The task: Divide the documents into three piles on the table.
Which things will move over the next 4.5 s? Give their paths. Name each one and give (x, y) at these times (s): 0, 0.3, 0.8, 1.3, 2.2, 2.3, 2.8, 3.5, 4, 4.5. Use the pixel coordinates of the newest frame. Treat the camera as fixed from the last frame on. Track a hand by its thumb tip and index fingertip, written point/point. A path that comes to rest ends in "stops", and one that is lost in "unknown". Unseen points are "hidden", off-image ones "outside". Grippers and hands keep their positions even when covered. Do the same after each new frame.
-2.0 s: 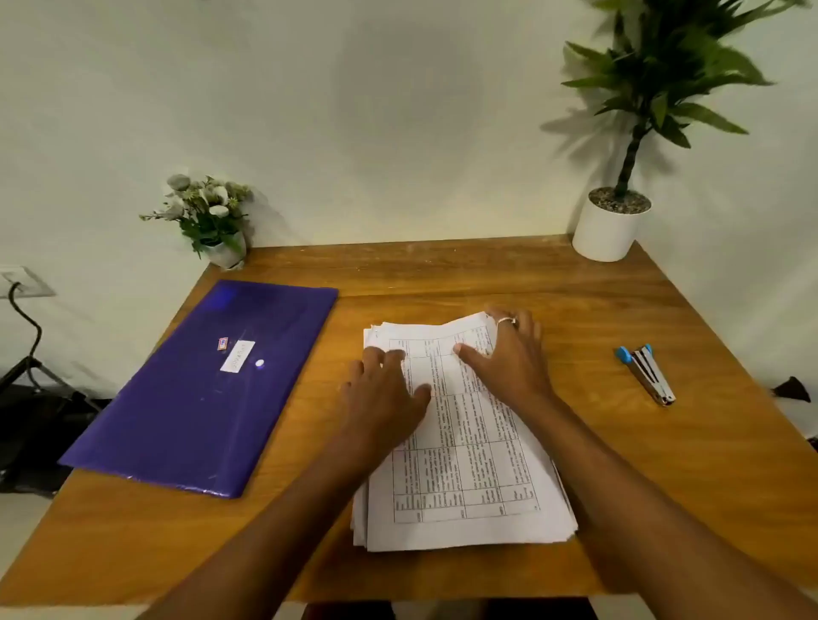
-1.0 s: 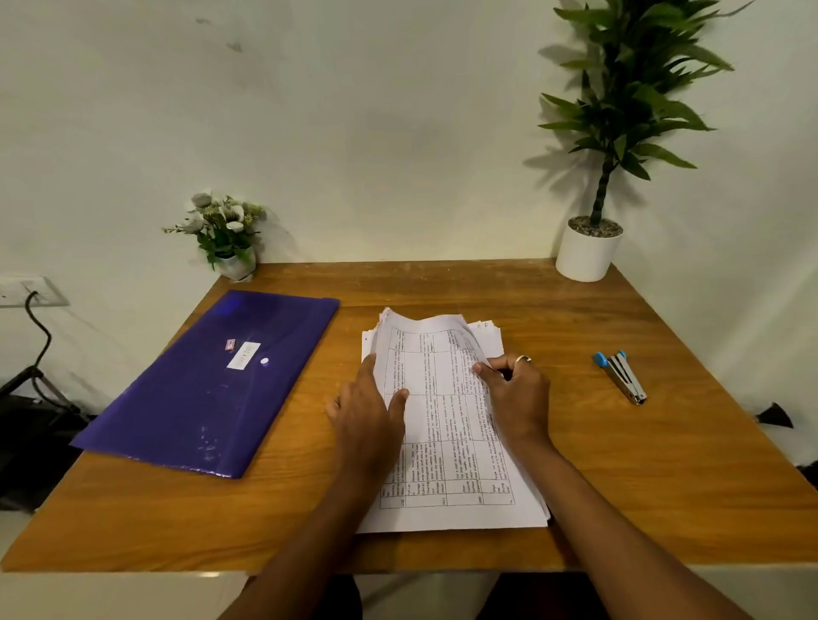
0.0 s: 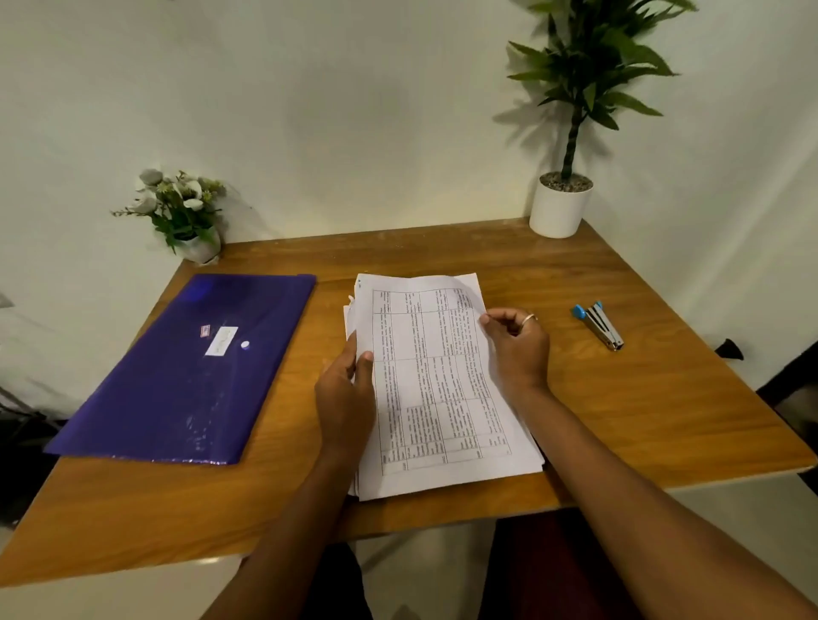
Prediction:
sheet printed with a table: (432, 381) (441, 375) (437, 382) (439, 377) (192, 445) (195, 444) (197, 444) (190, 447) stops
text sheet with dark header: hidden hidden hidden hidden (434, 390) (434, 390) (437, 389) (474, 387) (463, 389) (471, 383)
blue and silver stapler: (599, 325) (599, 325) (599, 325) (599, 325) (599, 325) (599, 325) (599, 325) (599, 325) (580, 310) (576, 294)
left hand: (368, 351)/(358, 333) (372, 352)/(363, 336) (376, 349)/(377, 357) (380, 348)/(368, 339) (219, 373)/(222, 381) (230, 379)/(229, 378) (241, 397)/(244, 351) (414, 358)/(398, 341) (410, 368)/(398, 360) (411, 361)/(405, 355)
right hand: (483, 318)/(487, 314) (497, 315)/(501, 310) (475, 334)/(476, 316) (478, 328)/(480, 309) (445, 368)/(475, 330) (445, 367)/(483, 322) (463, 350)/(478, 343) (540, 323)/(537, 323) (592, 322)/(591, 319) (565, 296)/(590, 284)

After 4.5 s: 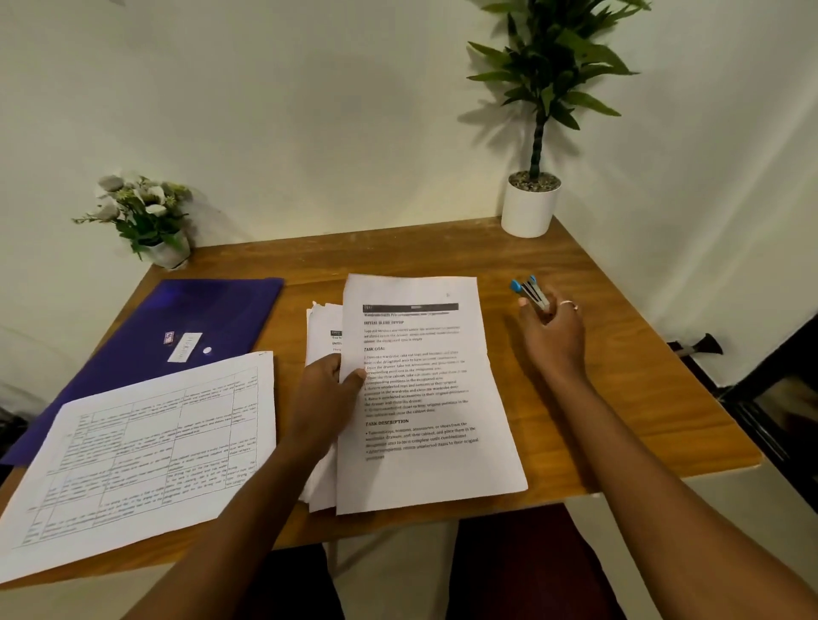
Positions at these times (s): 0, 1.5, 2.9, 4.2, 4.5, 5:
text sheet with dark header: (422, 387) (616, 402) (635, 411) (635, 411) (635, 411) hidden
text sheet with dark header: hidden (390, 395) (425, 337) (621, 408) (621, 404) (618, 400)
left hand: (363, 367)/(360, 360) (351, 370)/(306, 344) (372, 348)/(344, 335) (509, 369)/(496, 347) (413, 347)/(406, 324) (379, 384)/(373, 366)
right hand: (519, 298)/(547, 285) (487, 359)/(497, 338) (491, 324)/(487, 327) (554, 363)/(578, 332) (528, 363)/(539, 345) (428, 337)/(440, 317)

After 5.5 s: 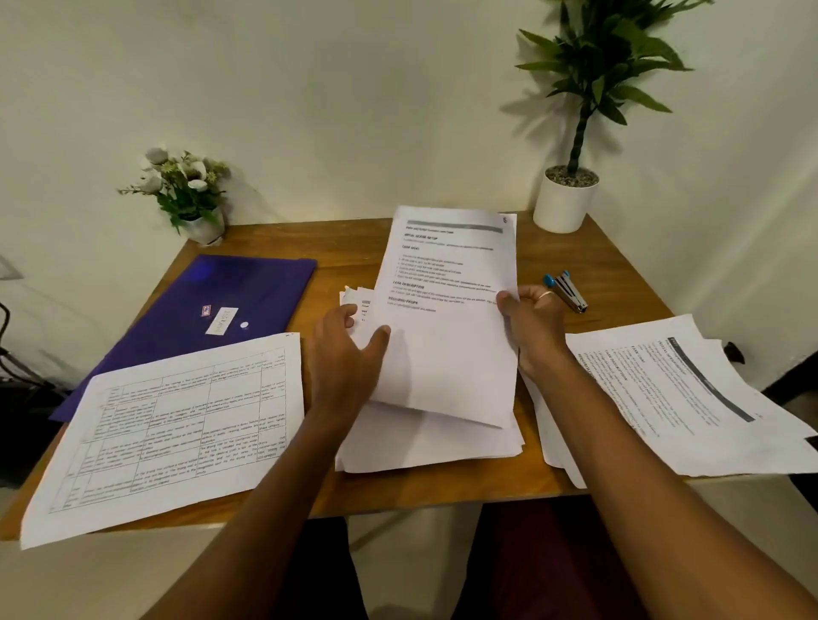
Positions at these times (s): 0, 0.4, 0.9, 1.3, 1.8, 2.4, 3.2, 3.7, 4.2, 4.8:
text sheet with gray header: (447, 313) (430, 282) (448, 315) (461, 366) (457, 336) (404, 337) (425, 288) (340, 307) (310, 293) (258, 284)
text sheet with gray header: hidden hidden (376, 289) (368, 329) (371, 351) (371, 365) (372, 386) (372, 386) (372, 386) (381, 359)
left hand: (387, 325)/(353, 307) (364, 326)/(354, 330) (343, 304)/(338, 318) (358, 321)/(356, 308) (359, 328)/(354, 313) (343, 318)/(348, 307) (331, 289)/(342, 296) (257, 276)/(258, 255) (227, 302)/(223, 286) (174, 317)/(165, 304)
right hand: (501, 291)/(508, 289) (475, 295)/(486, 287) (495, 305)/(503, 296) (489, 331)/(497, 313) (500, 309)/(504, 305) (450, 296)/(460, 292) (486, 265)/(489, 267) (440, 279)/(444, 271) (397, 306)/(399, 293) (425, 343)/(476, 300)

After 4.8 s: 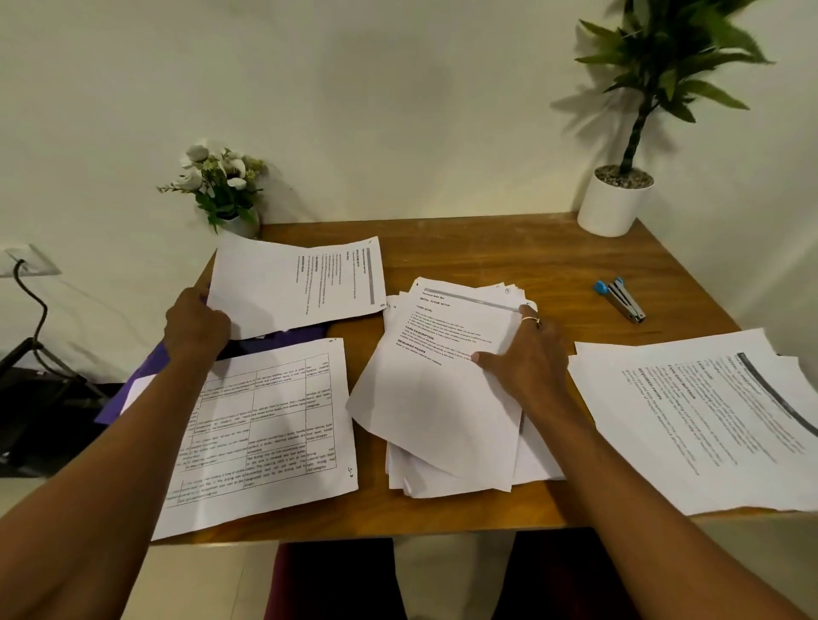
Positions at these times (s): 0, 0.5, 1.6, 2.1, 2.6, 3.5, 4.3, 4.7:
text sheet with gray header: (445, 375) (464, 370) (406, 279) (289, 279) (295, 284) (293, 285) (293, 285) hidden
text sheet with gray header: hidden hidden (472, 393) (472, 393) (473, 379) (493, 339) (397, 311) (306, 271)
left hand: (214, 319)/(204, 305) (336, 286)/(338, 271) (339, 307)/(324, 301) (224, 294)/(209, 297) (283, 303)/(270, 267) (427, 343)/(417, 327) (311, 309)/(308, 291) (238, 279)/(222, 273)
right hand: (471, 351)/(525, 308) (504, 332)/(548, 293) (457, 316)/(478, 295) (483, 346)/(518, 325) (496, 345)/(527, 311) (544, 300)/(548, 296) (479, 313)/(498, 292) (491, 336)/(506, 318)

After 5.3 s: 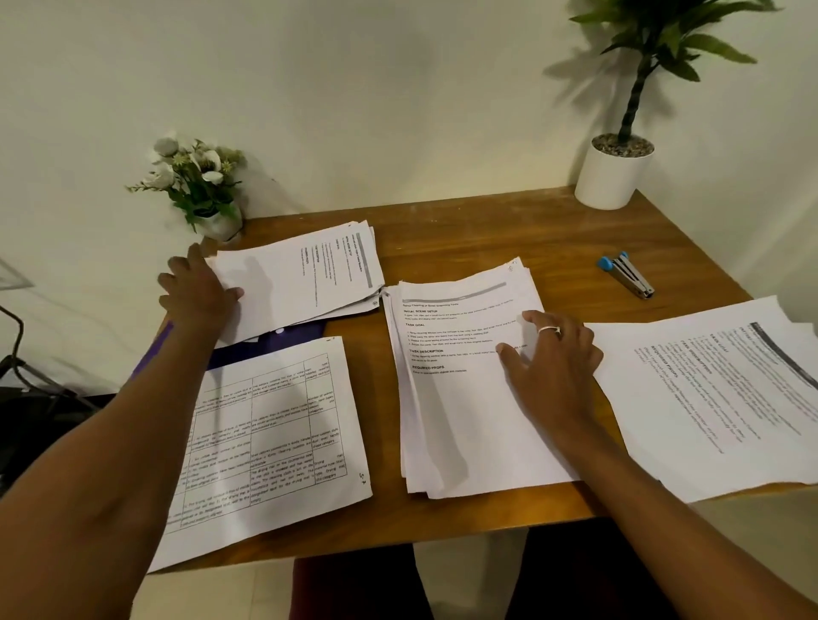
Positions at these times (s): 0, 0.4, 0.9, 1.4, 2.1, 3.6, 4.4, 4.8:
text sheet with gray header: (479, 377) (481, 374) (487, 367) (508, 352) (459, 382) (276, 280) (288, 293) (288, 293)
text sheet with gray header: hidden hidden hidden hidden hidden (481, 380) (500, 371) (497, 316)
left hand: (242, 294)/(198, 256) (268, 267)/(282, 263) (419, 341)/(403, 330) (432, 338)/(408, 327) (393, 347)/(408, 304) (224, 330)/(178, 321) (422, 336)/(400, 324) (441, 360)/(415, 349)
right hand: (501, 344)/(528, 319) (529, 338)/(529, 321) (539, 310)/(545, 302) (568, 286)/(566, 284) (525, 301)/(532, 294) (497, 336)/(523, 311) (536, 300)/(541, 294) (568, 284)/(568, 272)

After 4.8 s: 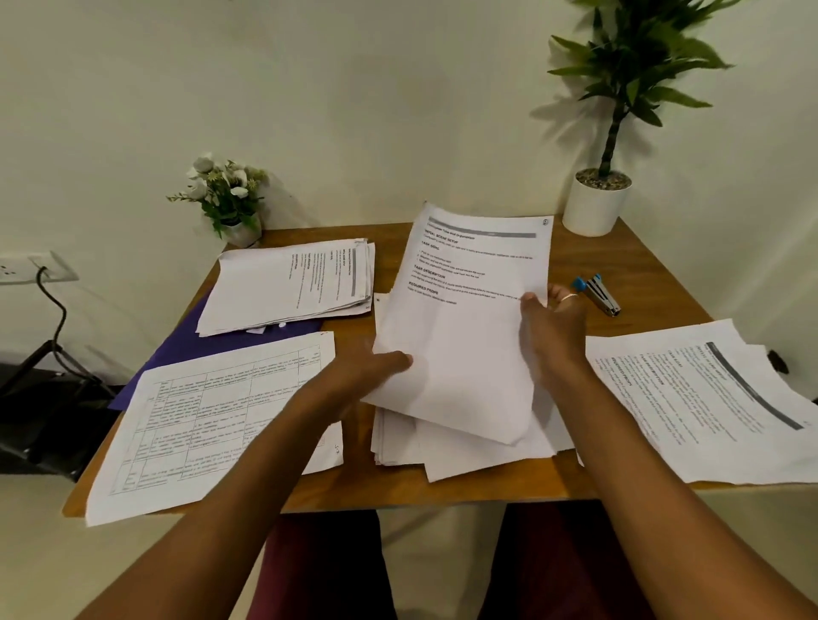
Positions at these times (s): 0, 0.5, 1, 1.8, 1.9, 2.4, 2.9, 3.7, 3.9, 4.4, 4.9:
text sheet with gray header: (467, 320) (440, 257) (319, 269) (281, 283) (283, 281) (288, 282) (288, 282) hidden hidden hidden hidden
text sheet with gray header: hidden (470, 379) (470, 379) (472, 368) (471, 367) (466, 346) (464, 326) (330, 280) (294, 283) (285, 283) (285, 283)
text sheet with gray header: hidden hidden hidden hidden hidden hidden hidden (466, 373) (466, 373) (467, 372) (474, 343)
left hand: (412, 353)/(392, 344) (358, 311)/(368, 306) (268, 303)/(254, 302) (230, 291)/(192, 271) (232, 294)/(190, 268) (389, 319)/(380, 313) (396, 347)/(389, 331) (267, 308)/(265, 304) (224, 298)/(224, 295) (239, 293)/(199, 266) (374, 305)/(368, 303)
right hand: (527, 293)/(530, 284) (479, 314)/(491, 310) (468, 336)/(486, 322) (478, 344)/(509, 306) (488, 343)/(510, 301) (515, 302)/(519, 303) (509, 305)/(520, 294) (474, 314)/(483, 305) (487, 340)/(498, 321) (495, 340)/(522, 298) (536, 309)/(538, 306)

